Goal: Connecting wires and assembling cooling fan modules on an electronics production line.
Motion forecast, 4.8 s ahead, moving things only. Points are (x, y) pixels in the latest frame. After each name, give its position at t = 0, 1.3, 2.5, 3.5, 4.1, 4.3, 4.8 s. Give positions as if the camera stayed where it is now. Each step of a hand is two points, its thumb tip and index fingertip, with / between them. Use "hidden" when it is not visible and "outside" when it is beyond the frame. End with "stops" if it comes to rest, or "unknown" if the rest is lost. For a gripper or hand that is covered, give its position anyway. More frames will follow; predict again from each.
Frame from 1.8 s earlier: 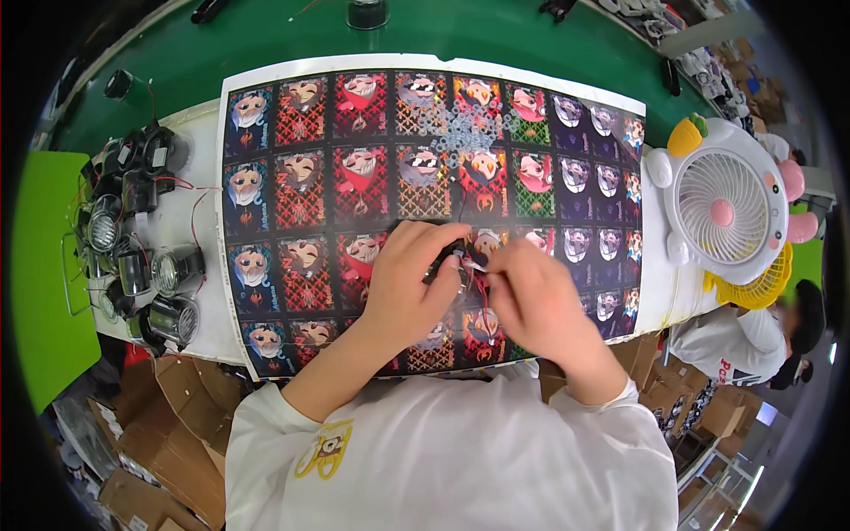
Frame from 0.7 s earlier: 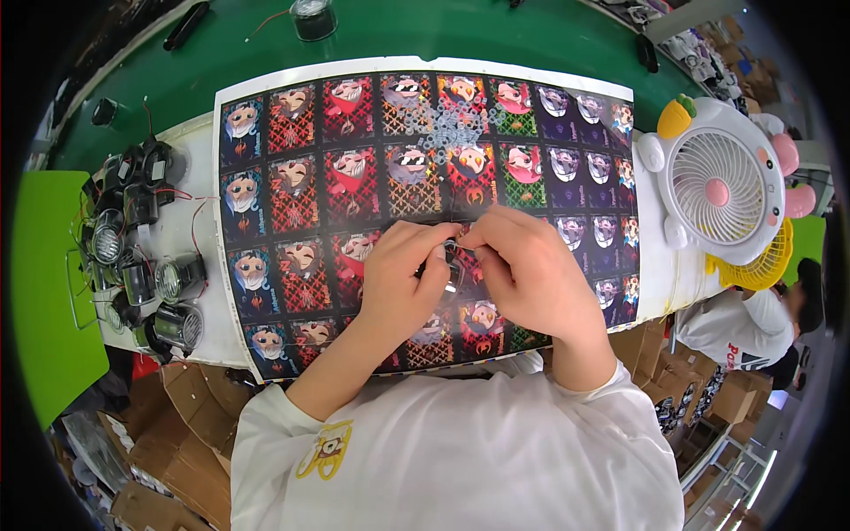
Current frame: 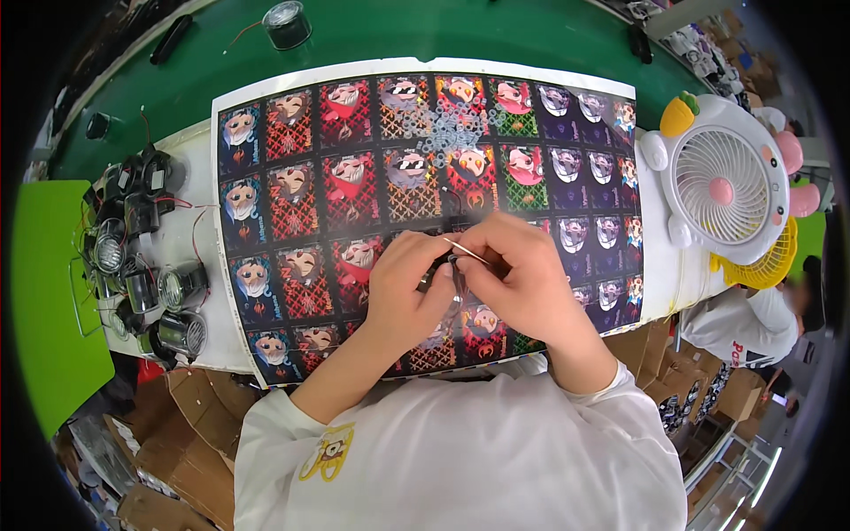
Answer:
black cylindrical module with red wires: (445, 275) (446, 278) hidden (502, 276) (497, 282) (494, 276) (497, 273)
small blue-handled screwdriver: (475, 256) (519, 213) (555, 149) (555, 149) (555, 149) (540, 149) (524, 255)
left hand: (442, 268)/(453, 239) (437, 261)/(449, 235) (448, 288)/(465, 238) (463, 264)/(464, 227) (475, 248)/(490, 219) stops
right hand: (468, 262)/(464, 250) (526, 217)/(525, 197) (489, 288)/(484, 276) (546, 231)/(536, 224) (502, 239)/(494, 233) (536, 159)/(526, 144) (528, 261)/(526, 249)

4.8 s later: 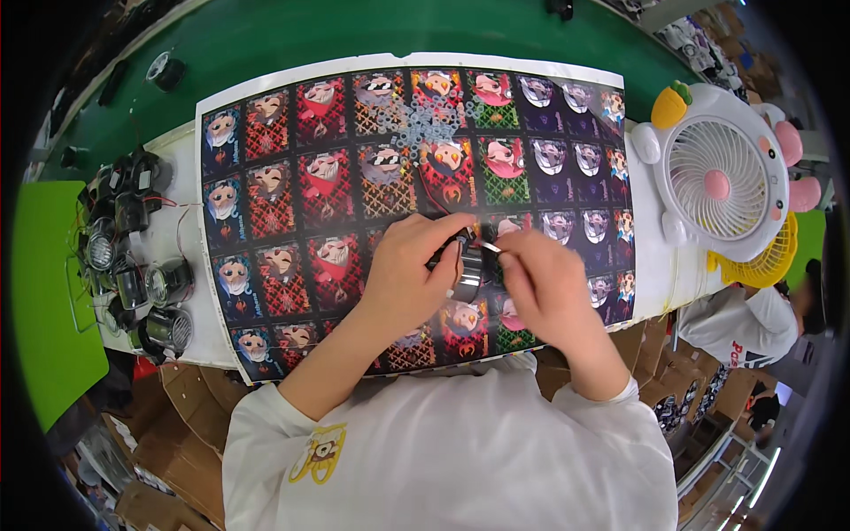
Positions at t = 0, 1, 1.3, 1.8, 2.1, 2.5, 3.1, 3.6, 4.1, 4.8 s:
black cylindrical module with red wires: (465, 268) (463, 272) (445, 274) (398, 120) outside outside stops
black cylindrical module with red wires: (170, 281) (170, 281) (170, 281) (170, 281) (170, 281) (175, 284) (284, 303) hidden hidden (438, 252)
small blue-handled screwdriver: (495, 250) (476, 238) (525, 209) (509, 160) (492, 116) stops
left hand: (448, 246)/(471, 218) (449, 233)/(462, 213) (448, 235)/(467, 217) (318, 495)/(282, 453) outside (218, 307)/(208, 278) (250, 285)/(267, 281) (450, 278)/(455, 267) (452, 269)/(456, 260) (432, 242)/(438, 212)
right hand: (508, 257)/(505, 244) (489, 249)/(476, 233) (536, 221)/(534, 211) (453, 150)/(456, 74) (440, 7)/outside (392, 123)/(380, 114) (421, 164)/(418, 157) (459, 270)/(460, 270) (460, 255)/(464, 254) (519, 191)/(499, 214)

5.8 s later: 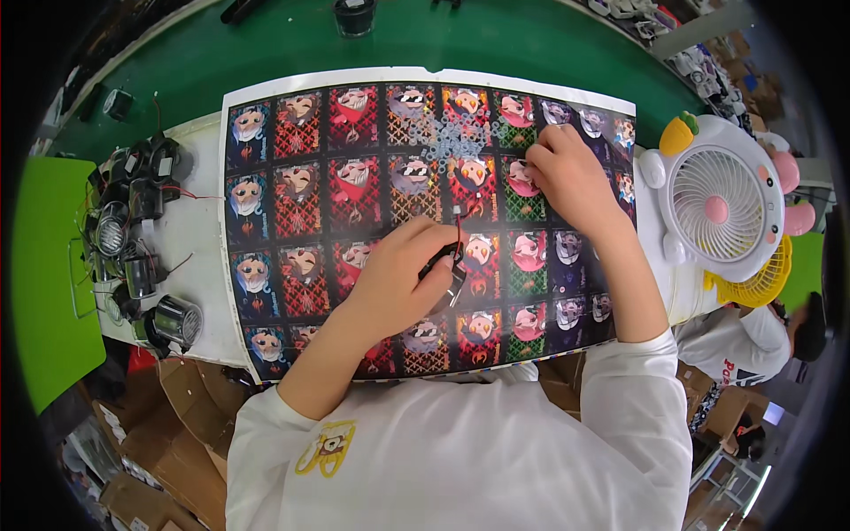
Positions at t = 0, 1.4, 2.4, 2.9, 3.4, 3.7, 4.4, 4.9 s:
black cylindrical module with red wires: (448, 276) (454, 272) (453, 273) (446, 263) (422, 280) (417, 267) (434, 296) (451, 279)
small blue-handled screwdriver: (534, 161) (472, 249) (473, 227) (518, 212) (509, 145) stops
left hand: (447, 264)/(460, 240) (443, 249)/(455, 227) (438, 252)/(451, 229) (426, 235)/(445, 213) (389, 273)/(393, 238) (434, 291)/(449, 280) (459, 280)/(466, 269) (477, 271)/(486, 249)
right hand: (538, 170)/(537, 162) (481, 257)/(474, 248) (463, 244)/(460, 241) (511, 226)/(517, 210) (462, 200)/(461, 187) (457, 186)/(460, 181) (486, 285)/(492, 273) (530, 262)/(530, 253)

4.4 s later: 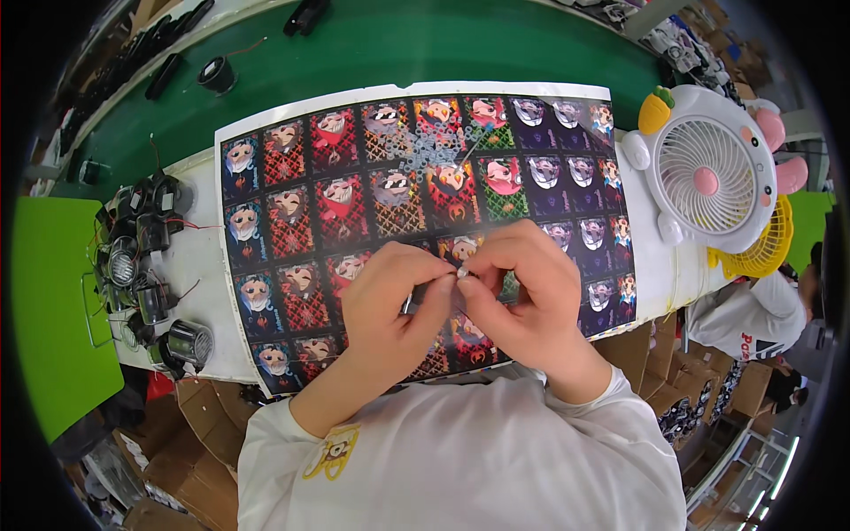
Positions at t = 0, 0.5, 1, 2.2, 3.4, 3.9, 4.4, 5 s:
black cylindrical module with red wires: (414, 295) (443, 272) (458, 259) (435, 256) (405, 259) (358, 220) (426, 26) (386, 34)
black cylindrical module with red wires: (151, 232) (151, 232) (151, 232) (151, 232) (151, 232) (151, 232) (162, 231) (346, 266)
black cylindrical module with red wires: (171, 196) (171, 196) (171, 196) (171, 196) (171, 196) (171, 196) (171, 196) (283, 228)
small blue-handled screwdriver: (471, 147) (471, 147) (471, 147) (463, 265) (476, 220) hidden hidden hidden
left hand: (442, 280)/(446, 268) (464, 270)/(469, 249) (443, 263)/(448, 234) (438, 261)/(455, 232) (433, 249)/(448, 230) (348, 234)/(335, 200) (193, 233)/(194, 228) (336, 245)/(345, 238)
right hand: (467, 282)/(469, 268) (511, 255)/(508, 247) (464, 256)/(455, 239) (484, 275)/(473, 259) (493, 229)/(491, 225) (452, 242)/(457, 174) (433, 43)/(445, 15) (435, 188)/(425, 180)

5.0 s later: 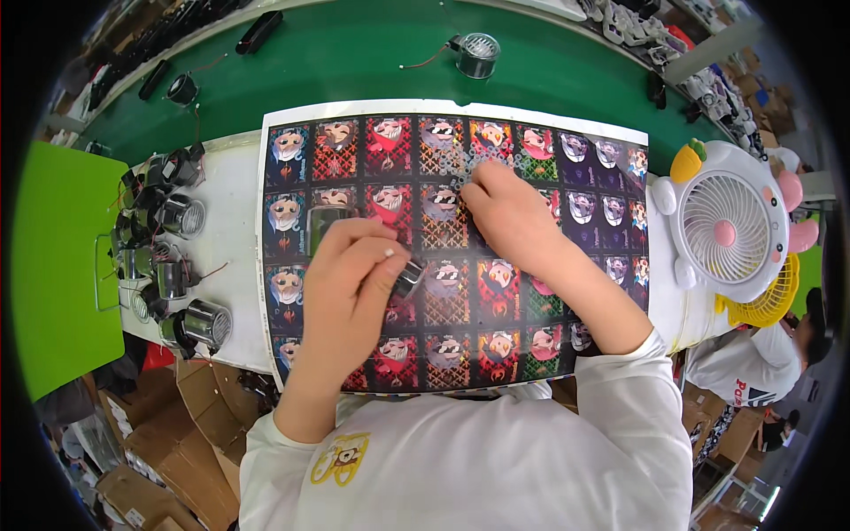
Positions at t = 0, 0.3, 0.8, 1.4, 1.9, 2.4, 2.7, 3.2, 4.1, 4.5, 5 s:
black cylindrical module with red wires: (402, 276) (430, 278) (469, 280) (457, 287) (488, 307) (489, 302) (494, 308) (497, 310) (493, 310) (491, 303) (479, 306)
black cylindrical module with red wires: (331, 227) (351, 229) stops
small blue-handled screwdriver: hidden hidden hidden hidden hidden (557, 259) (544, 251) (513, 303) (508, 287) (535, 258) (548, 272)
left hand: (387, 253)/(396, 247) (461, 287)/(476, 270) (480, 320)/(492, 296) (444, 305)/(450, 274) (470, 300)/(487, 268) (480, 290)/(493, 263) (478, 291)/(491, 264) (475, 290)/(490, 262) (475, 287)/(489, 264) (476, 281)/(489, 266) (458, 288)/(476, 265)
right hand: (477, 208)/(468, 199) (498, 309)/(499, 296) (513, 311)/(512, 305) (514, 293)/(517, 288) (531, 266)/(519, 272) (499, 289)/(495, 283) (553, 244)/(547, 231) (517, 309)/(522, 305) (519, 297)/(502, 279) (541, 273)/(534, 255) (494, 335)/(498, 288)

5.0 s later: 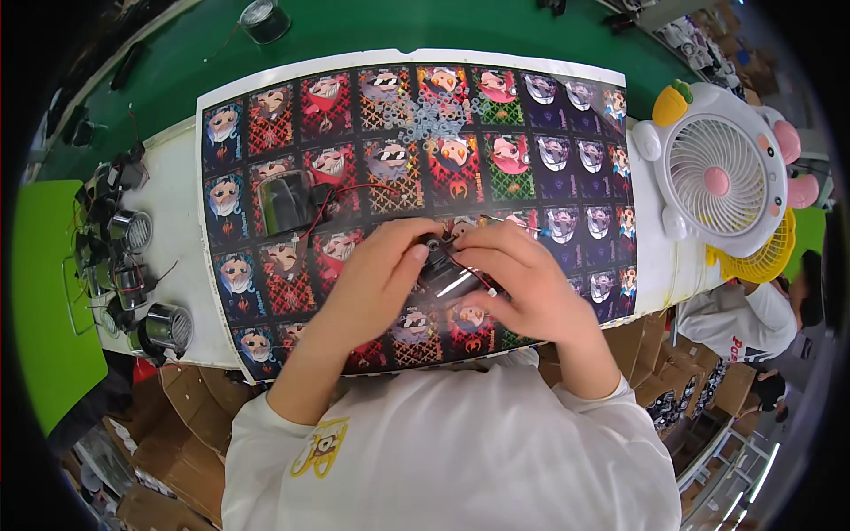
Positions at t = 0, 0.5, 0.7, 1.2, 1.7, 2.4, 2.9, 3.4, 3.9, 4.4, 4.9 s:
black cylindrical module with red wires: (445, 272) (439, 261) (439, 261) (438, 249) (439, 246) (440, 241) (448, 244) (460, 257) (464, 252) (464, 254) (464, 261)
small blue-handled screwdriver: (521, 226) (521, 226) (521, 226) (521, 226) (521, 226) (521, 226) (521, 226) (516, 223) (514, 221) (495, 240) (478, 242)
left hand: (419, 253)/(437, 226) (447, 330)/(478, 304) (448, 331)/(474, 297) (460, 305)/(474, 286) (454, 259)/(471, 262) (483, 290)/(491, 262) (459, 246)/(466, 215) (454, 241)/(470, 208) stops
right hand: (465, 303)/(464, 250) (447, 154)/(448, 147) (437, 157)/(443, 153) (472, 174)/(473, 163) (515, 267)/(507, 258) (502, 273)/(508, 257) (546, 213)/(548, 196) (479, 242)/(470, 230) (521, 213)/(526, 205) (499, 249)/(501, 242) (492, 273)/(479, 243)

